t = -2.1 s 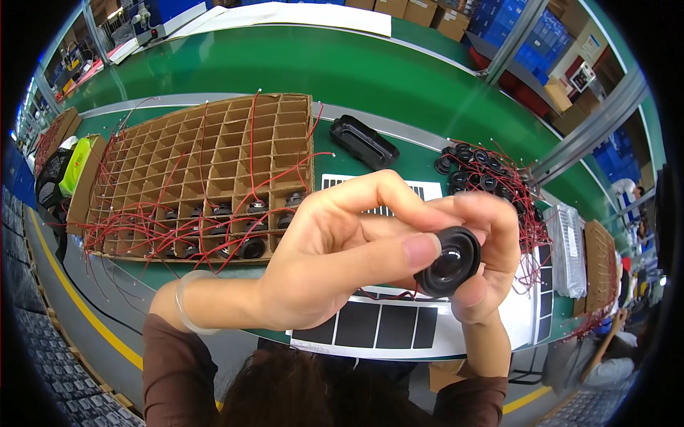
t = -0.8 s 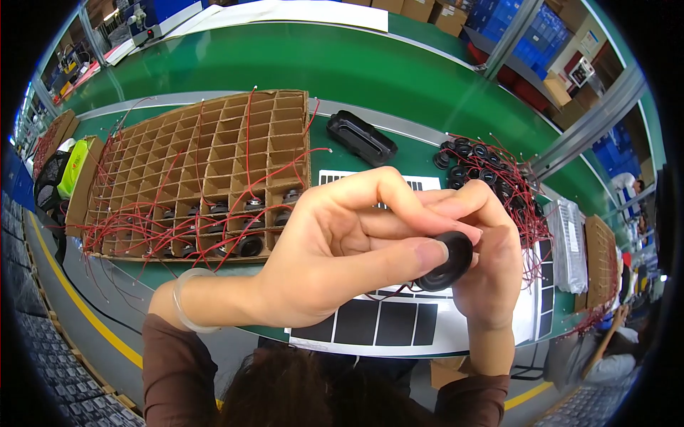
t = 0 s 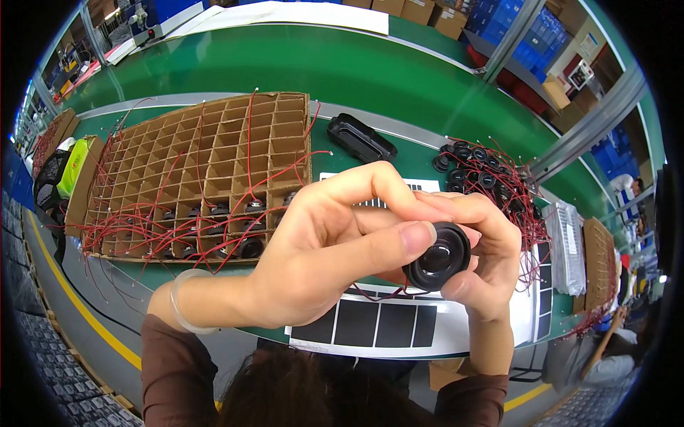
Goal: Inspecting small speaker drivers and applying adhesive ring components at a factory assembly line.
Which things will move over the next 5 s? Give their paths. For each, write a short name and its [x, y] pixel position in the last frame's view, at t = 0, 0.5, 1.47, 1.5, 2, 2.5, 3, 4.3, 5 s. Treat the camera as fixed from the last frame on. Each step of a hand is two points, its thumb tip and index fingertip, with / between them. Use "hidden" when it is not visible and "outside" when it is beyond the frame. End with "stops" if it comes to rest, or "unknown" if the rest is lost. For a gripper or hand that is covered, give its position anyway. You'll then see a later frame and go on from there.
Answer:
round black speaker driver with red wire: [437, 256] [434, 246] [425, 237] [428, 244] [421, 275] [418, 312] [423, 307] [437, 238] [439, 238]
small black adhesive foam pad: hidden hidden hidden hidden hidden [432, 310] [434, 304] [469, 252] [456, 239]
left hand: [409, 231]/[427, 220] [397, 190]/[418, 210] [428, 259]/[441, 216] [429, 269]/[442, 225] [423, 276]/[429, 269] [419, 318]/[424, 312] [419, 316]/[419, 305] [428, 220]/[452, 219] [431, 215]/[444, 210]
right hand: [431, 291]/[427, 202] [395, 310]/[459, 189] [464, 229]/[465, 230] [466, 235]/[467, 240] [508, 246]/[505, 231] [443, 315]/[442, 306] [441, 309]/[446, 306] [478, 250]/[481, 238] [474, 253]/[476, 236]

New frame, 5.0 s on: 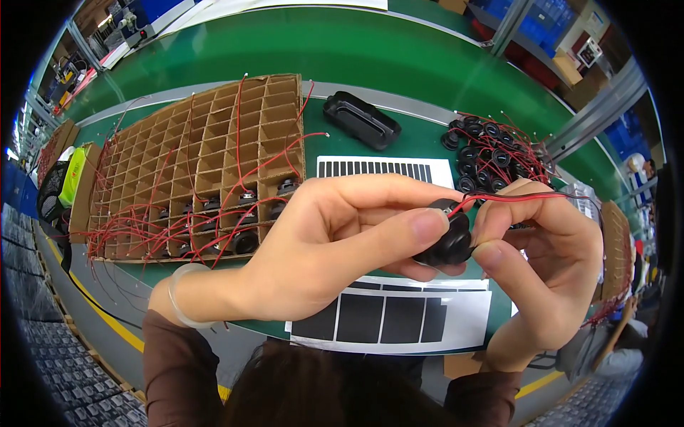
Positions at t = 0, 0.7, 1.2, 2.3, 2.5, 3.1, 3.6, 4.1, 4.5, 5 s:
round black speaker driver with red wire: [445, 234] [446, 239] [447, 238] [434, 223] [428, 206] [350, 79] [139, 95] [121, 136] [122, 142] hidden
small black adhesive foam pad: [463, 241] [460, 247] [460, 248] [450, 220] [439, 199] hidden hidden hidden hidden hidden
left hand: [432, 207]/[452, 198] [429, 215]/[452, 202] [435, 216]/[451, 202] [414, 162]/[450, 204] [393, 152]/[440, 179] [354, 82]/[355, 66] [142, 91]/[140, 94] [124, 125]/[119, 133] [122, 132]/[119, 136] [129, 131]/[126, 137]
right hand: [488, 252]/[490, 231] [485, 254]/[489, 231] [487, 257]/[488, 232] [495, 240]/[496, 217] [473, 238]/[470, 192] [476, 220]/[474, 168] [459, 205]/[449, 172] [430, 217]/[417, 185] [422, 221]/[409, 194] [413, 224]/[403, 200]

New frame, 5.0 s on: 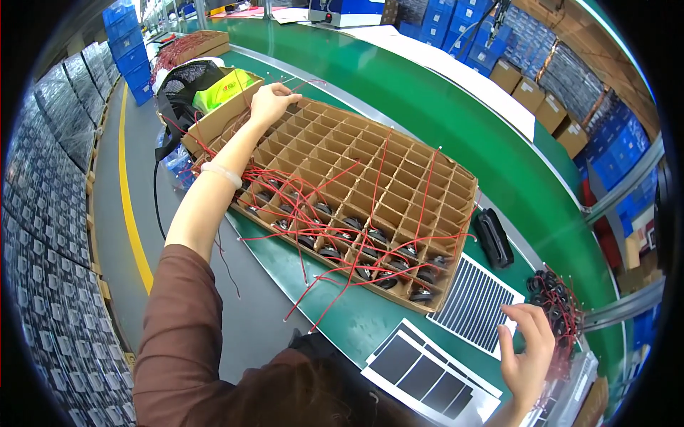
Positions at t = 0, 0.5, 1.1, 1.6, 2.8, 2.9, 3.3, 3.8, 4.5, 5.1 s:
round black speaker driver with red wire: hidden hidden [524, 379] [524, 379] [499, 416] [499, 417] [493, 413] hidden [473, 388] [472, 351]
left hand: [298, 98]/[289, 99] [295, 108]/[283, 106] [450, 363]/[451, 346] [441, 392]/[447, 377] [440, 388]/[444, 376] [439, 388]/[443, 377] [439, 388]/[442, 377] [433, 402]/[462, 383] [456, 397]/[475, 381] [468, 360]/[480, 336]
right hand: [506, 329]/[512, 313] [512, 331]/[519, 313] [591, 306]/[584, 320] [542, 380]/[544, 376] unknown

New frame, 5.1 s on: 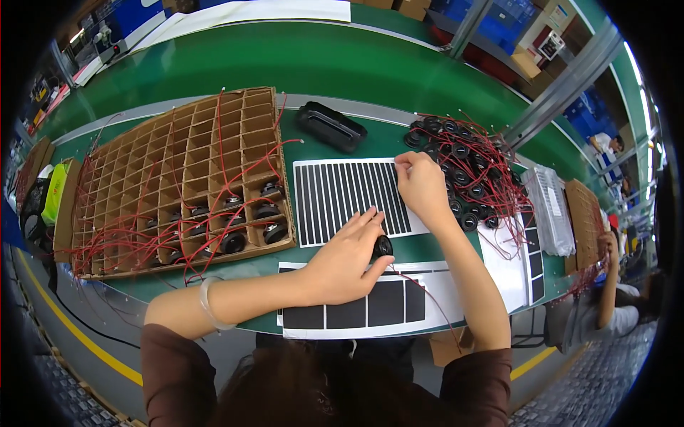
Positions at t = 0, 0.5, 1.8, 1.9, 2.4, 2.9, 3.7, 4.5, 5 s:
round black speaker driver with red wire: [382, 249] [383, 248] [394, 239] [409, 250] [412, 248] [414, 248] [384, 173] [393, 181] [393, 165]
long black adhesive foam strip: [402, 196] [399, 195] [493, 246] [467, 237] [452, 220] [460, 201] [457, 181] [446, 170] [416, 176]
left hand: [387, 259]/[382, 227] [389, 264]/[382, 235] [392, 255]/[398, 225] [399, 271]/[414, 237] [397, 279]/[416, 235] [396, 281]/[420, 228] [363, 158]/[397, 160] [387, 203]/[391, 163] [379, 180]/[383, 145]
right hand: [404, 164]/[402, 163] [402, 165]/[403, 165] [510, 228]/[515, 214] [480, 237]/[489, 222] [437, 214]/[449, 202] [451, 199]/[440, 195] [431, 200]/[451, 185] [417, 192]/[423, 182] [419, 198]/[437, 189]

